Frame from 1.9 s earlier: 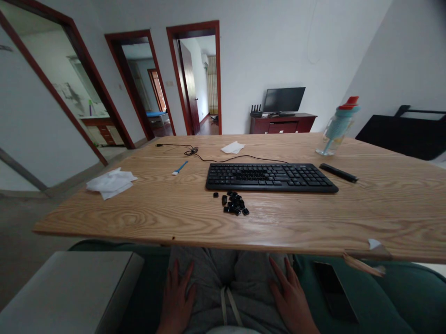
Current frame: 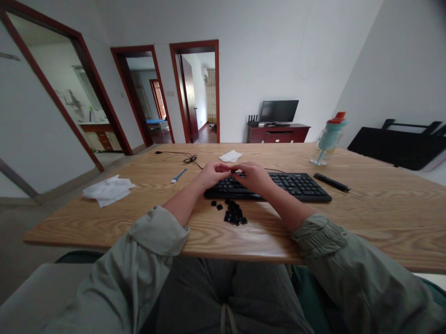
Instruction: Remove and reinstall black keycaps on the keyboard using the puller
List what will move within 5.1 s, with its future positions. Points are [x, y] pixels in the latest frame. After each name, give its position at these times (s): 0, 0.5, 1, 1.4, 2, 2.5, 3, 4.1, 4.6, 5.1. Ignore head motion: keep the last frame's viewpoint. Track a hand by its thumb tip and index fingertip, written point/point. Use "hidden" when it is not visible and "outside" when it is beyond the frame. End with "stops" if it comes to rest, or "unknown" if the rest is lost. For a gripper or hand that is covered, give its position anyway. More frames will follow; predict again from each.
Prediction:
black keycap: [233, 172] [239, 179] [237, 178] [236, 182] [236, 183] [236, 182] [239, 182] [237, 182] stops
left hand: [233, 173]/[232, 170] [205, 172]/[205, 171] [204, 173]/[206, 168] [204, 175]/[206, 173] [205, 174]/[206, 173] [205, 175]/[206, 174] stops
right hand: [234, 175]/[230, 170] [237, 182]/[235, 178] [235, 180]/[232, 175] [234, 184]/[232, 183] stops

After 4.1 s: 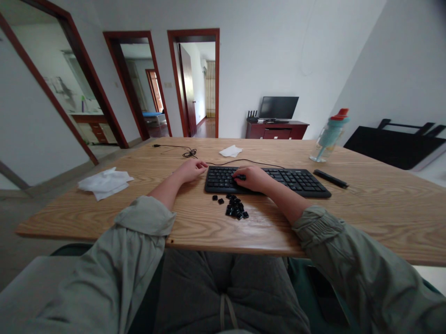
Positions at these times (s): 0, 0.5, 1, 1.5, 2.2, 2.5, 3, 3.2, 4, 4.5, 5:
black keycap: [238, 176] [237, 178] [235, 179] [235, 179] [236, 177] [243, 173] [249, 173] [248, 174] [247, 174] [243, 176] [243, 176]
right hand: [236, 180]/[232, 179] [239, 181]/[232, 180] [238, 180]/[232, 180] [239, 180]/[232, 178] [236, 180]/[232, 178] [240, 177]/[237, 171] [246, 177]/[243, 174] stops

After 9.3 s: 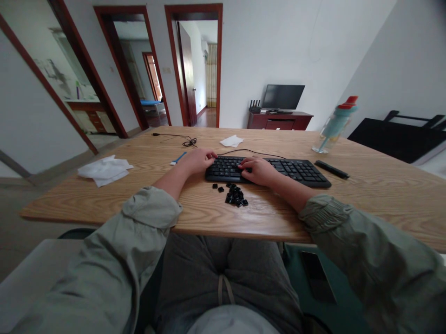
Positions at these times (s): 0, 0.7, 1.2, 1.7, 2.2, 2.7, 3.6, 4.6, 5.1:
black keycap: hidden hidden hidden [236, 188] [243, 166] [241, 163] [228, 163] [232, 166] [232, 165]
left hand: [215, 160]/[218, 159] [234, 172]/[242, 169] [232, 170]/[239, 169] [228, 163]/[235, 161] [240, 171]/[245, 164] [239, 167]/[242, 161] [233, 166]/[233, 163] [234, 168]/[235, 169] [233, 168]/[235, 168]
right hand: [242, 172]/[238, 171] [260, 156]/[254, 156] [247, 185]/[241, 186] [238, 193]/[238, 193] [245, 164]/[249, 173] [244, 162]/[248, 172] [247, 160]/[247, 165] stops

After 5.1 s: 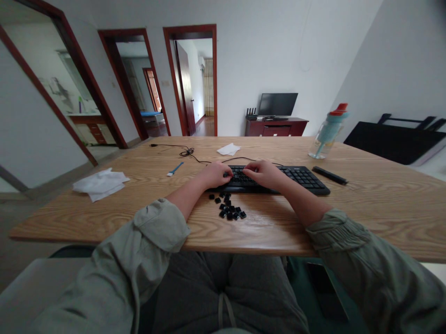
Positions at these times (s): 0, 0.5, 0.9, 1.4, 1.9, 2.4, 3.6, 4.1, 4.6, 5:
black-handled keycap puller: [330, 175] [330, 175] [330, 175] [330, 175] [330, 175] [330, 175] [330, 175] [328, 176] [252, 155] [247, 160]
left hand: [230, 178]/[232, 177] [229, 177]/[233, 175] [230, 178]/[234, 178] [224, 179]/[235, 177] [222, 180]/[234, 178] [223, 178]/[232, 177] [221, 182]/[233, 176] [195, 167]/[197, 165] [225, 164]/[227, 163] [228, 175]/[229, 174]
right hand: [244, 172]/[245, 176] [244, 172]/[244, 176] [244, 172]/[244, 176] [244, 172]/[244, 177] [247, 169]/[246, 174] [248, 169]/[247, 174] [289, 156]/[287, 155] [320, 177]/[322, 175] [248, 152]/[250, 153] [244, 155]/[250, 158]

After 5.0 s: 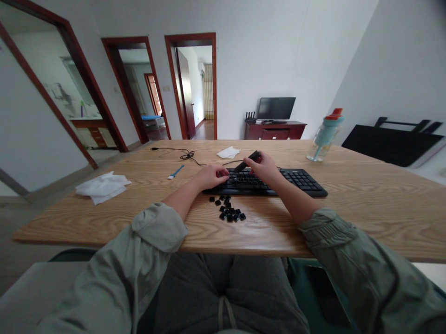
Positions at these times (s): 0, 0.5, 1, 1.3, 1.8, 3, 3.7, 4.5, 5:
black-handled keycap puller: [246, 163] [249, 163] [252, 163] [254, 163] [250, 166] [255, 165] [250, 167] [255, 177] [246, 168]
right hand: [244, 158]/[250, 161] [245, 158]/[250, 161] [246, 157]/[251, 160] [247, 158]/[251, 161] [242, 161]/[248, 163] [242, 166]/[246, 165] [244, 168]/[247, 166] [245, 178]/[248, 175] [237, 167]/[240, 164]

